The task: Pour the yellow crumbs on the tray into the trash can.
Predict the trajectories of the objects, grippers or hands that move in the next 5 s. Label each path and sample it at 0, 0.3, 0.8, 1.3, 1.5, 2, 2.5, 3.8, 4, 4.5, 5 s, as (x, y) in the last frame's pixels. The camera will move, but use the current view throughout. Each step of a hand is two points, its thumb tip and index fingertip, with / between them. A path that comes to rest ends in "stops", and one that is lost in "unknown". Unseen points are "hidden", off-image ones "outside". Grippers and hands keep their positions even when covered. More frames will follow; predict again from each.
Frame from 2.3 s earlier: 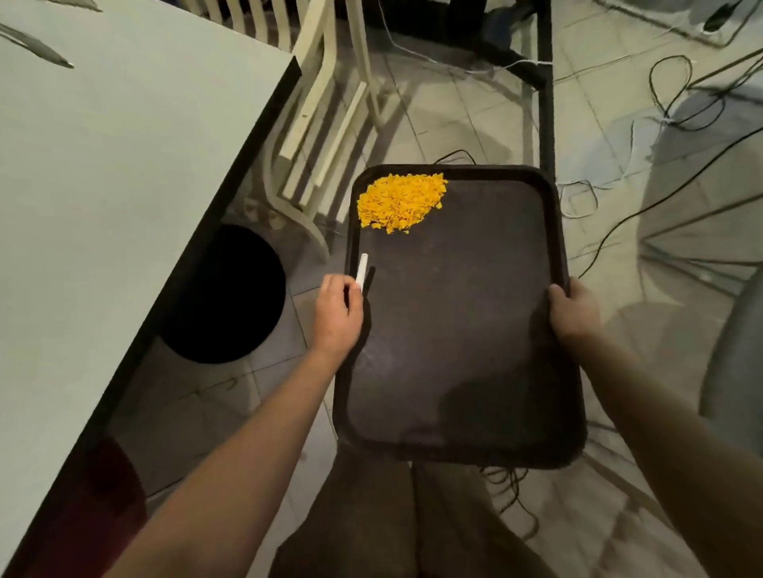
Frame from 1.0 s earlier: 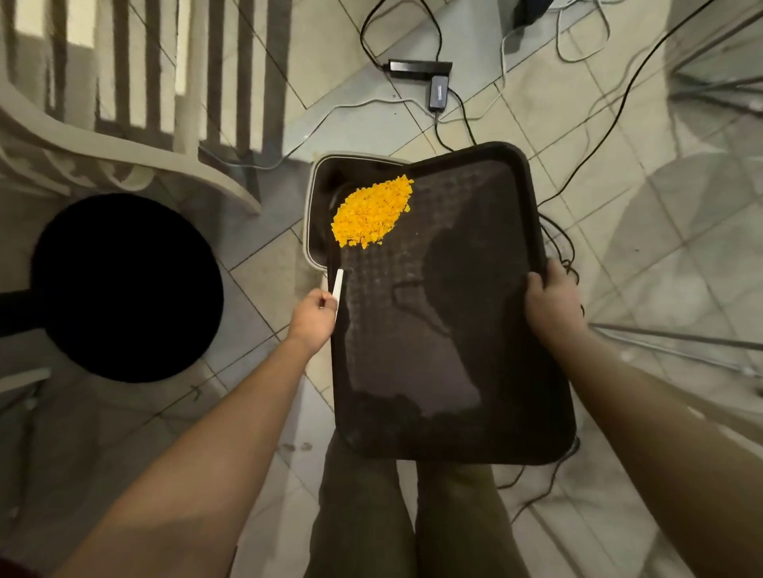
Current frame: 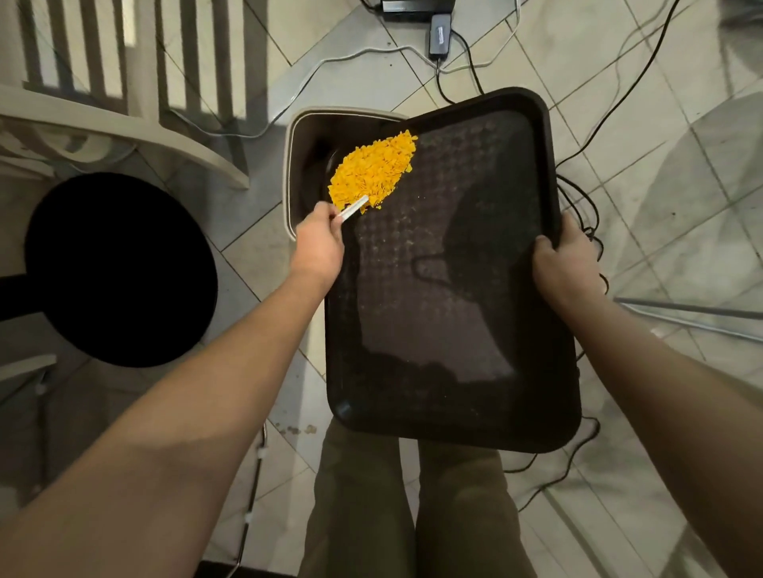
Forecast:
dark brown plastic tray: (451, 274) (454, 285) (456, 290) (445, 290) (444, 290) (444, 289) (442, 291) (444, 307) stops
small white scraper: (353, 209) (352, 196) (360, 208) (360, 183) (341, 187) (421, 153) (370, 181) (396, 200) (369, 202) (345, 215) (372, 189)
left hand: (335, 213)/(336, 215) (343, 202)/(340, 206) (346, 216)/(346, 217) (347, 192)/(346, 195) (333, 194)/(333, 197) (408, 163)/(406, 170) (359, 193)/(357, 199) (381, 213)/(378, 218) (360, 209)/(359, 215) (336, 223)/(336, 228) (357, 198)/(357, 202)
right hand: (545, 233)/(544, 207) (551, 240)/(549, 212) (553, 244)/(558, 217) (545, 247)/(548, 222) (545, 246)/(549, 221) (545, 248)/(547, 224) (542, 251)/(544, 229) (547, 265)/(547, 244) (547, 265)/(546, 244) (546, 268)/(545, 248) (545, 270)/(543, 250)

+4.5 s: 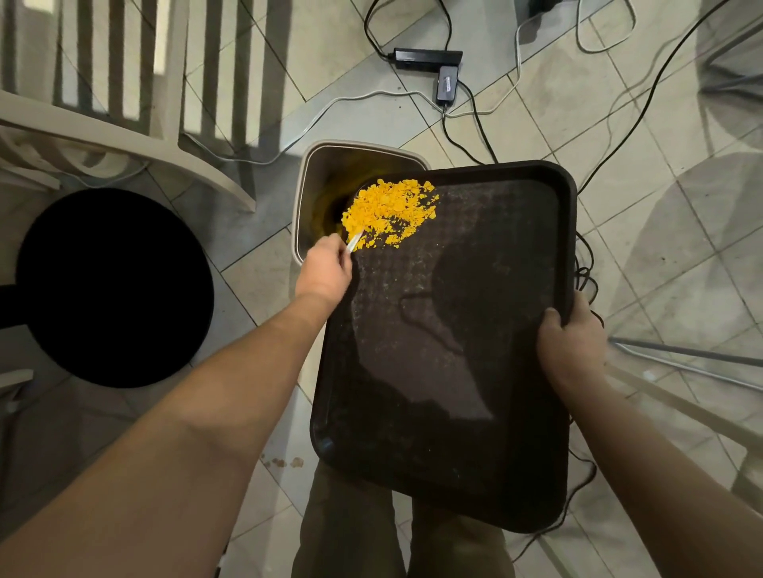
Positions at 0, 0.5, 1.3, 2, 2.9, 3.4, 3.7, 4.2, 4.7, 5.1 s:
dark brown plastic tray: (447, 341) (449, 343) (458, 338) (479, 326) (474, 331) (484, 334) (475, 335) (470, 334) (471, 329) (474, 327)
small white scraper: (353, 243) (381, 219) (381, 206) (377, 211) (422, 209) (379, 207) (458, 218) (424, 238) (423, 226) (381, 220)
pile of yellow crumbs: (389, 211) (394, 207) (398, 208) (403, 209) (379, 204) (392, 214) (375, 222) (373, 218) (371, 211) (370, 202)
left hand: (344, 250)/(343, 254) (366, 227)/(365, 231) (373, 215)/(371, 219) (368, 215)/(376, 221) (416, 225)/(414, 229) (373, 217)/(379, 221) (440, 232)/(439, 239) (413, 253)/(415, 244) (411, 243)/(413, 240) (371, 240)/(371, 237)
right hand: (551, 304)/(550, 285) (551, 306)/(548, 287) (559, 297)/(555, 275) (580, 282)/(575, 257) (575, 287)/(572, 262) (584, 294)/(582, 265) (573, 292)/(571, 266) (570, 288)/(567, 267) (570, 280)/(566, 261) (568, 276)/(566, 252)

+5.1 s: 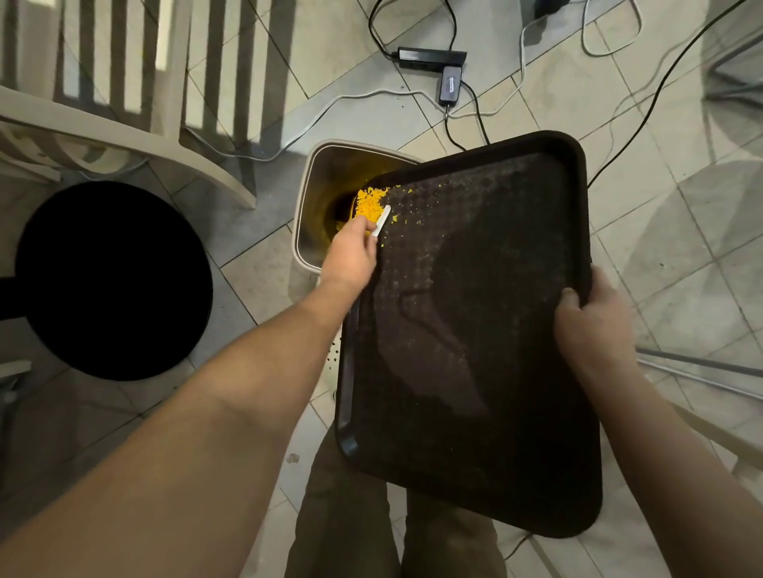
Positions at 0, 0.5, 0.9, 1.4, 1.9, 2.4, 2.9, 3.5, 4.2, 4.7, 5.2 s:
dark brown plastic tray: (470, 331) (471, 337) (470, 339) (465, 337) (460, 332) (459, 326) (459, 324) (457, 323) (456, 323) (456, 317) (459, 325)
small white scraper: (380, 222) (358, 246) (375, 262) (404, 237) (415, 229) (409, 235) (364, 232) (417, 221) (396, 197) (378, 192) (371, 197)
pile of yellow crumbs: (370, 204) (370, 214) (370, 213) (368, 208) (365, 208) (362, 205) (362, 203) (362, 200) (358, 201) (356, 191) (364, 193)
left hand: (370, 241)/(371, 238) (342, 252)/(344, 251) (358, 274)/(359, 272) (387, 250)/(388, 249) (399, 246)/(399, 246) (389, 250)/(388, 250) (358, 246)/(358, 247) (404, 241)/(403, 240) (386, 215)/(386, 216) (378, 204)/(377, 204) (363, 211)/(365, 209)
right hand: (565, 284)/(563, 259) (564, 289)/(565, 267) (564, 290)/(563, 269) (561, 285)/(564, 264) (558, 282)/(558, 259) (557, 277)/(553, 257) (557, 269)/(552, 251) (553, 270)/(547, 250) (553, 267)/(545, 246) (551, 263)/(545, 239) (557, 267)/(552, 245)

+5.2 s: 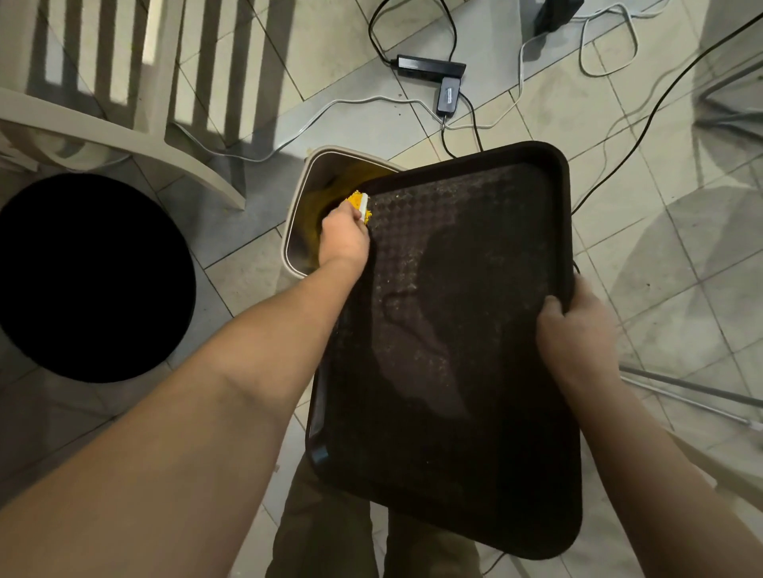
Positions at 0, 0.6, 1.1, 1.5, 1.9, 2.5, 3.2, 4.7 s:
small white scraper: (364, 207) (373, 210) (354, 239) (354, 246) (349, 229) (353, 234) (351, 234) (371, 220)
left hand: (355, 221)/(357, 220) (361, 222)/(364, 222) (347, 255)/(343, 256) (345, 261)/(342, 257) (340, 240)/(338, 241) (342, 245)/(342, 244) (342, 244)/(342, 246) (356, 234)/(356, 232)

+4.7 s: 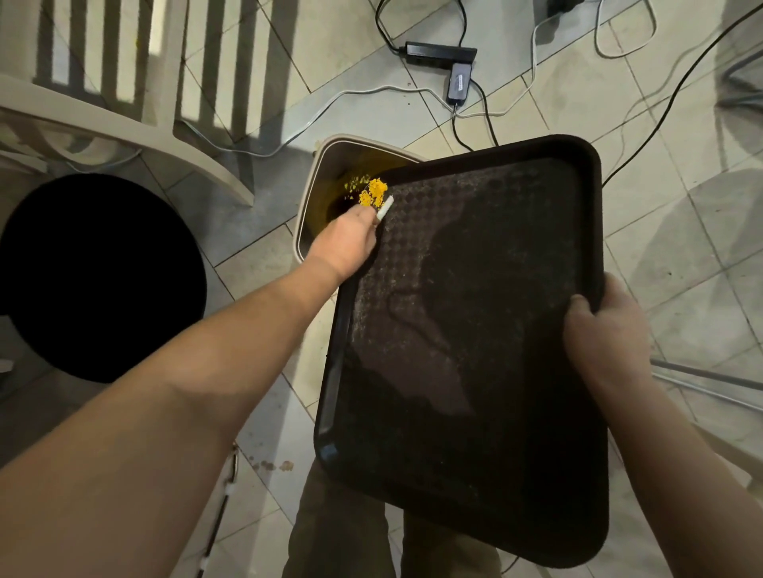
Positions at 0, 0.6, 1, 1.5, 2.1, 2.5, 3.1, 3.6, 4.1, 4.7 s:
small white scraper: (384, 210) (385, 200) (374, 197) (388, 191) (378, 190) (377, 196) (380, 217) (373, 214) (362, 200) (369, 227)
pile of yellow crumbs: (372, 192) (376, 188) (367, 190) (375, 195) (384, 202) (385, 201) (368, 197) (371, 191) stops
left hand: (370, 224)/(369, 223) (374, 215)/(375, 215) (368, 212)/(367, 210) (378, 205)/(376, 206) (376, 204)/(375, 204) (374, 205)/(373, 205) (369, 231)/(368, 230) (364, 226)/(363, 223) (356, 221)/(354, 220) (357, 242)/(355, 240)
right hand: (573, 290)/(571, 269) (575, 281)/(575, 254) (576, 282)/(576, 257) (576, 279)/(573, 259) (575, 281)/(574, 256) (576, 282)/(575, 259) (574, 282)/(573, 262) (582, 274)/(578, 254) stops

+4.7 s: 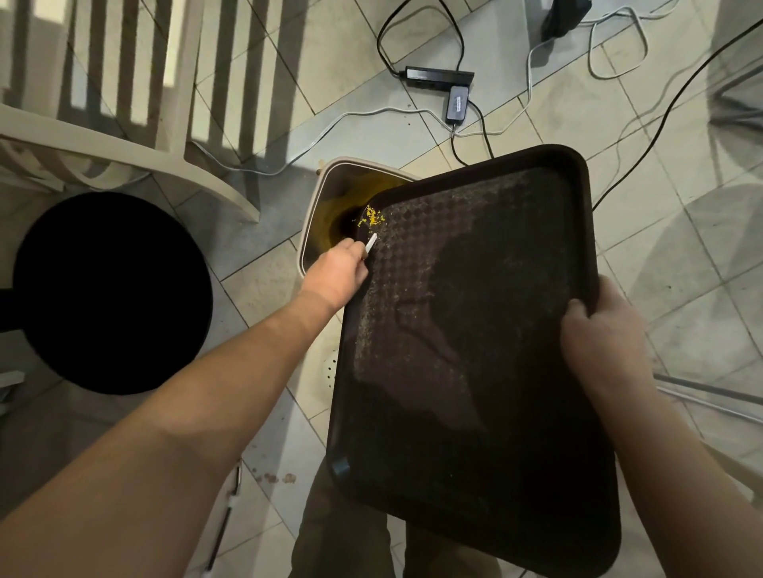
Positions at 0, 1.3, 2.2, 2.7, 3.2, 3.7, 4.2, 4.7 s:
dark brown plastic tray: (475, 355) (480, 360) (541, 340) (521, 279) hidden hidden hidden hidden
small white scraper: (370, 245) (365, 221) (390, 232) (375, 236) hidden hidden hidden hidden
pile of yellow crumbs: (372, 217) (378, 219) (366, 240) (366, 240) (366, 240) (366, 240) hidden hidden
left hand: (359, 260)/(357, 258) (357, 240)/(358, 237) (378, 243)/(380, 242) (367, 249)/(368, 246) unknown
right hand: (569, 296)/(569, 269) (574, 300)/(574, 271) (609, 220)/(584, 202) (532, 134)/(513, 107) unknown

